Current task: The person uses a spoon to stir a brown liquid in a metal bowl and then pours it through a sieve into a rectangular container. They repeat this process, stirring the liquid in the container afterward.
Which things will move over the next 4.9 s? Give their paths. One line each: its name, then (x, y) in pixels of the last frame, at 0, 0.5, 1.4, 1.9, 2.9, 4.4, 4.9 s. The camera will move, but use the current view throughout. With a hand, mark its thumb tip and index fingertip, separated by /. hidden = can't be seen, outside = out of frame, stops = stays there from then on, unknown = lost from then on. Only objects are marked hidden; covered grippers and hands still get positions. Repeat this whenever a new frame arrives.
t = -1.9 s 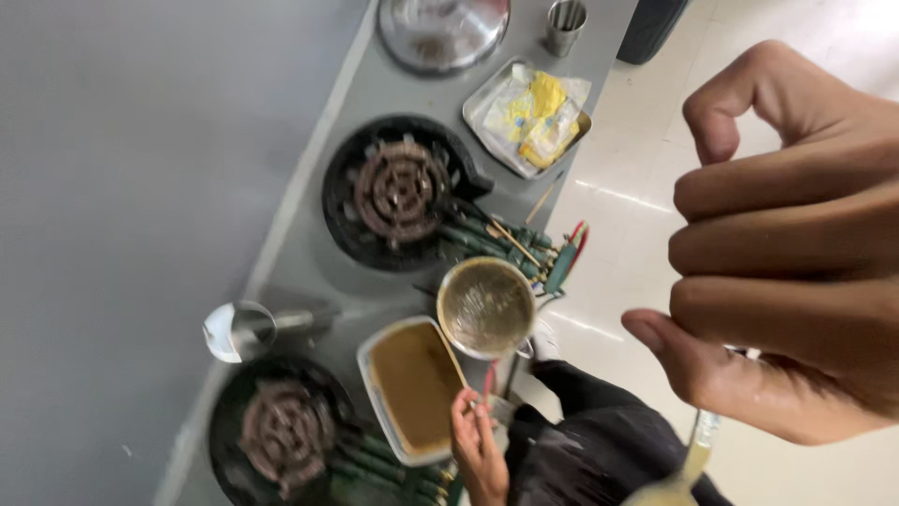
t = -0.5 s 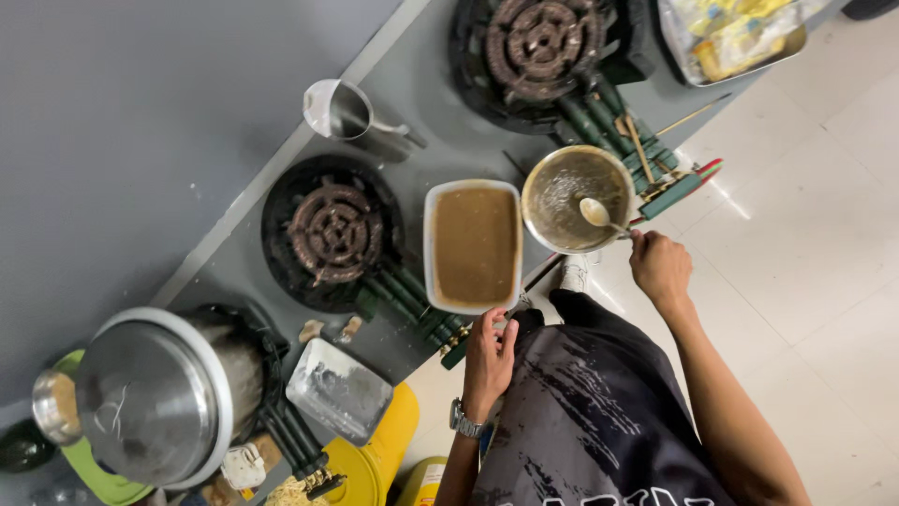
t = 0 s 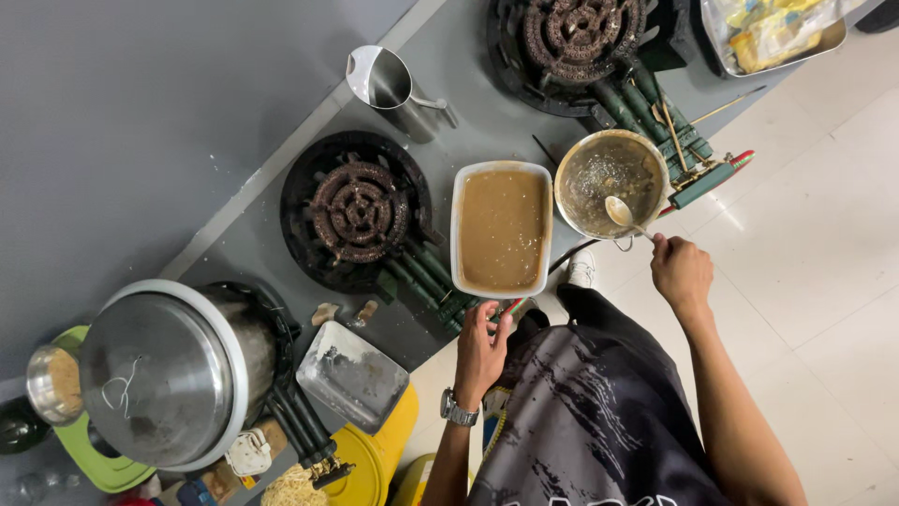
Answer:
metal spoon: (634, 225) (631, 230) (542, 226) (525, 220) hidden (643, 192) (538, 176)
left hand: (509, 317)/(497, 305) (502, 321)/(490, 309) (485, 326)/(470, 316) (474, 331)/(459, 323) (479, 328)/(468, 317) (564, 350)/(539, 352) (523, 360)/(499, 358)
right hand: (658, 235)/(659, 253) (656, 241)/(654, 259) (574, 230)/(576, 227) (542, 222)/(551, 221) (780, 350)/(828, 370) (677, 187)/(683, 191) (560, 171)/(570, 172)

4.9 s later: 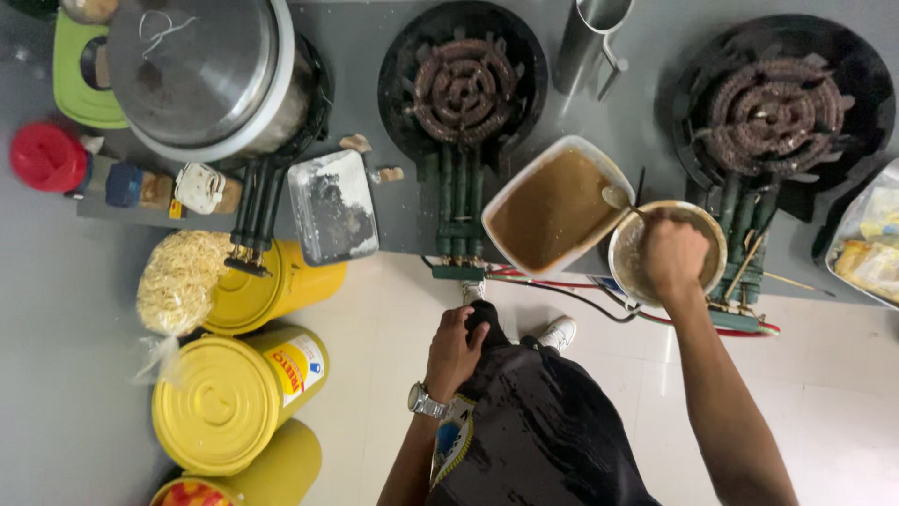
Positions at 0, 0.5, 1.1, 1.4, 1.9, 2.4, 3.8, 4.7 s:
metal spoon: (631, 208) (571, 247) (598, 242) (556, 271) (566, 257) (592, 221) (597, 218) (565, 259)
left hand: (487, 324)/(470, 308) (438, 278)/(427, 266) (435, 267)/(429, 252) (425, 276)/(418, 262) (418, 288)/(413, 275) (432, 309)/(422, 295) (461, 293)/(456, 284) (464, 273)/(462, 267)
right hand: (652, 219)/(657, 228) (582, 246)/(589, 245) (600, 254)/(605, 260) (551, 271)/(558, 272) (573, 249)/(585, 263) (583, 244)/(591, 242) (594, 219)/(598, 229) (571, 262)/(571, 263)

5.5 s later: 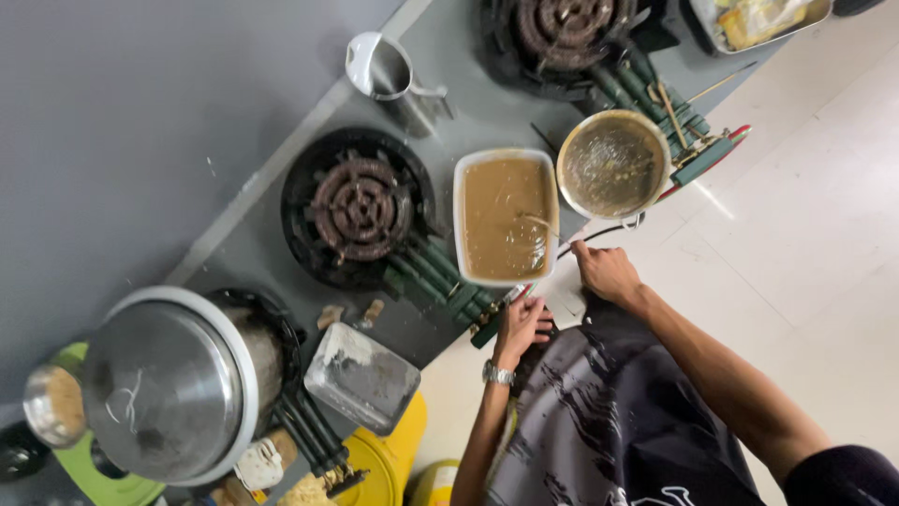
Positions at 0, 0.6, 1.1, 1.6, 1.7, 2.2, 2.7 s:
metal spoon: (552, 232) (535, 240) (608, 196) (624, 198) (621, 198) (641, 228) outside
metal bowl with sieve: (614, 164) (614, 164) (614, 164) (615, 174) (615, 175) (638, 205) outside
left hand: (544, 293)/(546, 297) (559, 294)/(559, 296) (548, 212)/(534, 208) (605, 143)/(587, 148) (605, 142)/(589, 150) (626, 169)/(600, 175) outside/(853, 149)
right hand: (582, 259)/(580, 248) (563, 259)/(560, 243) (620, 216)/(616, 220) (645, 190)/(631, 179) (637, 193)/(627, 180) (652, 233)/(649, 209) outside

